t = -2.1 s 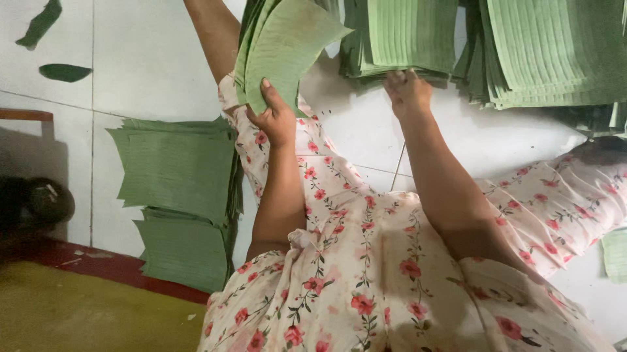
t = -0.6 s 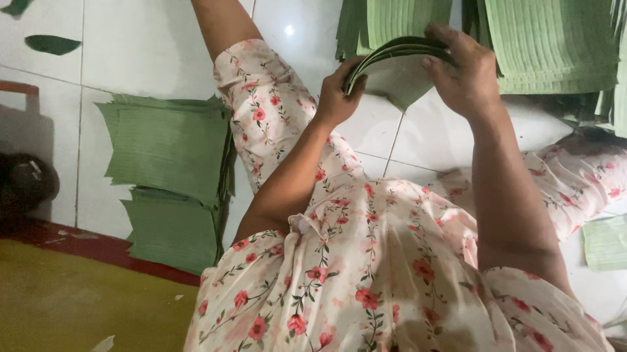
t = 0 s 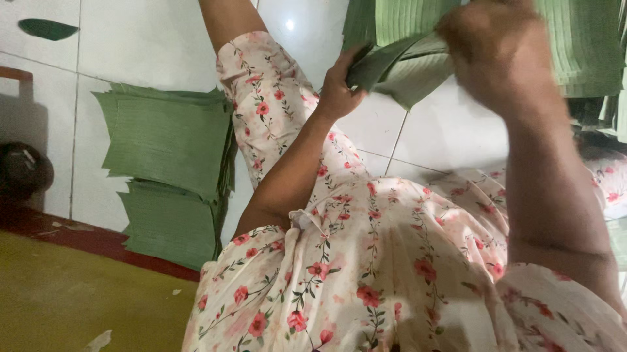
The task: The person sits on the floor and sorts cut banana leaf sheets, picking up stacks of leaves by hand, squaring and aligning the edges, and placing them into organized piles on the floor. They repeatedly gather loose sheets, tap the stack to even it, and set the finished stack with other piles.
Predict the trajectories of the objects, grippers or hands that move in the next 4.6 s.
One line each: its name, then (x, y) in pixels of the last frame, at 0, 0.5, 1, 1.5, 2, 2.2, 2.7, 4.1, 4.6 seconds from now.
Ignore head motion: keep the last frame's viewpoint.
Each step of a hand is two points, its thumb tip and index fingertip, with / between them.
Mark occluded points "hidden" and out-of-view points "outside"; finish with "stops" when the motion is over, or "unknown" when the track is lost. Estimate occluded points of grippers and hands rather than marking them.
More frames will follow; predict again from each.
thin stack of banana leaf sheets: (402, 70) (395, 71) (378, 68) (374, 88) (374, 86) (380, 81) (367, 92) (436, 87) (418, 91)
few banana leaf sheets: (416, 49) (367, 14) (357, 7) stops
left hand: (371, 79)/(365, 45) (354, 71)/(356, 61) (336, 72)/(337, 62) (332, 85)/(338, 70) (341, 83)/(342, 68) (343, 85)/(344, 72) (344, 96)/(346, 75) (370, 76)/(384, 23) (366, 64)/(367, 49)

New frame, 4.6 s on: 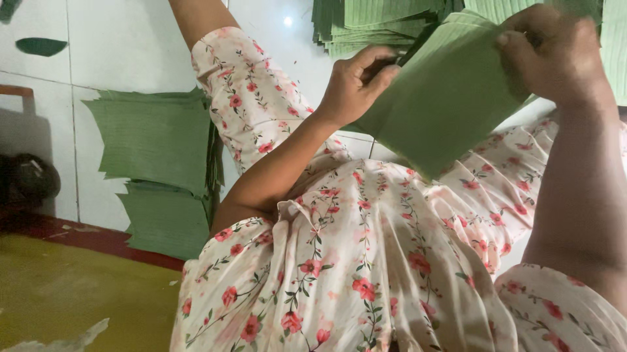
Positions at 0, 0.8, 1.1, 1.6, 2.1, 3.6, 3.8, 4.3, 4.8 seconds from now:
thin stack of banana leaf sheets: (449, 96) (493, 102) (458, 115) (434, 117) (421, 90) (158, 149) (162, 152) stops
dark green banana leaf sheet: (358, 127) (358, 127) (358, 127) (358, 127) (358, 127) (358, 127) (358, 127) (382, 95) (383, 104)
green banana leaf sheet: hidden (362, 129) (362, 129) (362, 129) (362, 129) (378, 109) (387, 112) (447, 125) (514, 114)
left hand: (393, 71)/(394, 56) (371, 52)/(364, 23) (402, 107)/(418, 76) (391, 111)/(397, 67) (369, 97)/(376, 85) (184, 120)/(143, 111) (313, 91)/(315, 81) (380, 132)/(385, 125) (365, 83)/(373, 85)
right hand: (506, 37)/(509, 31) (552, 90)/(550, 85) (500, 48)/(505, 41) (479, 79)/(475, 69) (497, 59)/(476, 45) (412, 83)/(420, 76) (428, 90)/(435, 86) (492, 123)/(496, 121) (574, 105)/(570, 105)

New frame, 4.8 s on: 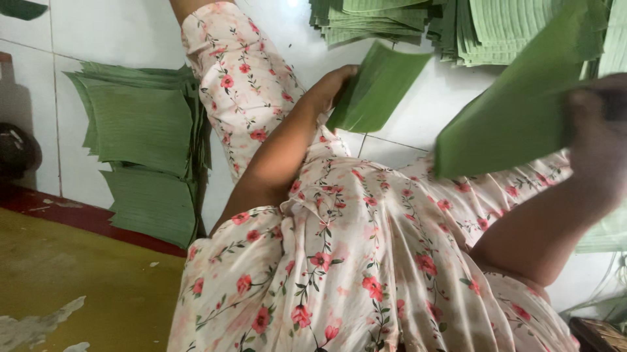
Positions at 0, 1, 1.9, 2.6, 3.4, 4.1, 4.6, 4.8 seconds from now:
dark green banana leaf sheet: (377, 88) (375, 97) (152, 189) (154, 195) stops
green banana leaf sheet: (514, 108) (385, 92) (151, 186) (153, 193) stops
left hand: (362, 66)/(372, 69) (352, 78)/(354, 69) (140, 218)/(138, 215) (99, 107)/(70, 100) (358, 142)/(346, 135) outside outside outside
right hand: (579, 103)/(575, 102) (414, 54)/(418, 49) (440, 64)/(434, 64) (463, 78)/(464, 71) (506, 88)/(509, 79) outside outside outside

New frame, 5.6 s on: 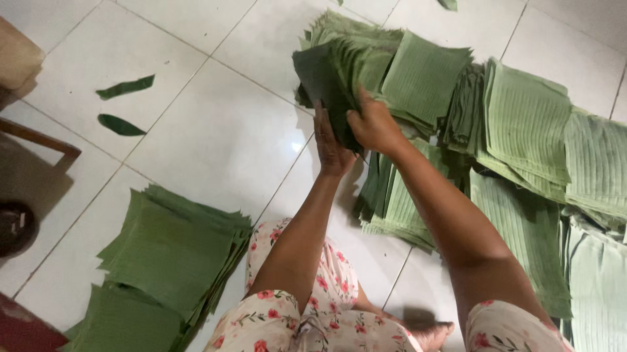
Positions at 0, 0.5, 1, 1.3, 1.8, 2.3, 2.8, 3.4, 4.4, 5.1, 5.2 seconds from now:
thick stack of banana leaf sheets: (341, 83) (355, 129) (341, 139) (347, 151) (338, 164) (343, 170) (347, 168) (342, 172) (339, 165) (349, 178) (347, 181)
left hand: (365, 132)/(324, 106) (314, 142)/(312, 128) (312, 156)/(307, 138) (315, 166)/(308, 142) (309, 179)/(302, 163) (316, 188)/(307, 168) (313, 183)/(308, 166) (314, 186)/(307, 167) (311, 175)/(305, 154) (318, 179)/(305, 151) (319, 178)/(307, 150)
right hand: (351, 110)/(357, 77) (369, 139)/(393, 115) (359, 154)/(360, 147) (356, 171)/(356, 162) (354, 181)/(358, 170) (358, 190)/(363, 173) (377, 204)/(414, 177) (357, 179)/(361, 168) (351, 177)/(350, 159) (369, 150)/(370, 150) unknown

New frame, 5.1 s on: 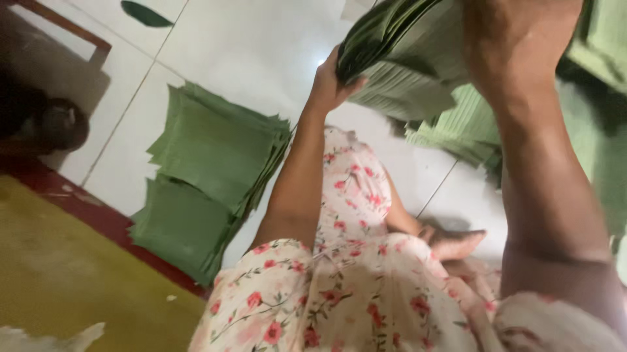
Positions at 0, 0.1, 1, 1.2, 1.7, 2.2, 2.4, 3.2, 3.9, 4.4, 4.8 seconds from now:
thick stack of banana leaf sheets: (402, 76) (399, 81) (390, 66) (378, 51) (367, 40) (367, 39) (367, 40) (364, 42) (359, 42) (363, 49) (366, 54)
bunch of pale banana leaf sheets: (431, 29) hidden hidden hidden outside outside outside stops
pale ribbed banana leaf sheet: hidden hidden hidden hidden hidden hidden hidden outside outside outside (506, 120)
left hand: (366, 77)/(354, 41) (368, 76)/(356, 40) (358, 50)/(348, 48) (351, 51)/(337, 53) (337, 52)/(330, 44) (336, 53)/(331, 44) (337, 53)/(331, 44) (334, 57)/(326, 47) (330, 57)/(321, 47) (335, 57)/(328, 51) (338, 58)/(332, 53)

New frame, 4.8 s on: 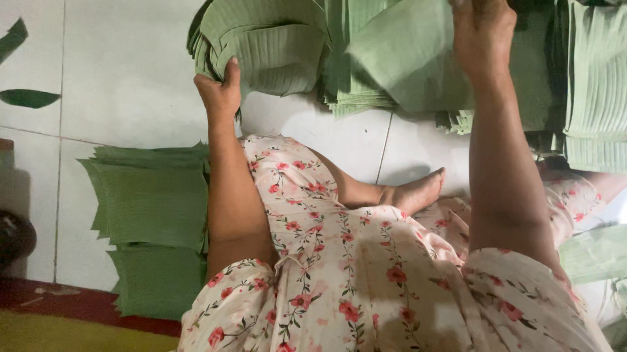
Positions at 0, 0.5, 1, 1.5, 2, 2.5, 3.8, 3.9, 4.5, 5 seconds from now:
thick stack of banana leaf sheets: (260, 44) (265, 46) (265, 42) (276, 42) (291, 25) (289, 19) (302, 42) (303, 41) (296, 35) (270, 40)
pale ribbed banana leaf sheet: (411, 57) (391, 92) (388, 91) (387, 35) (379, 57) stops
bunch of banana leaf sheets: hidden hidden hidden hidden hidden hidden outside outside (512, 49) outside
left hand: (233, 60)/(228, 56) (234, 59)/(228, 53) (237, 58)/(228, 50) (242, 58)/(237, 55) (258, 66)/(245, 47) (265, 64)/(243, 38) (267, 64)/(237, 36) (267, 64)/(238, 36) (255, 54)/(243, 38) (237, 62)/(230, 52)
right hand: (463, 2)/outside (417, 125)/(433, 118) (413, 128)/(422, 113) (402, 65)/(426, 37) (304, 47)/(307, 25) (318, 40)/outside outside outside unknown

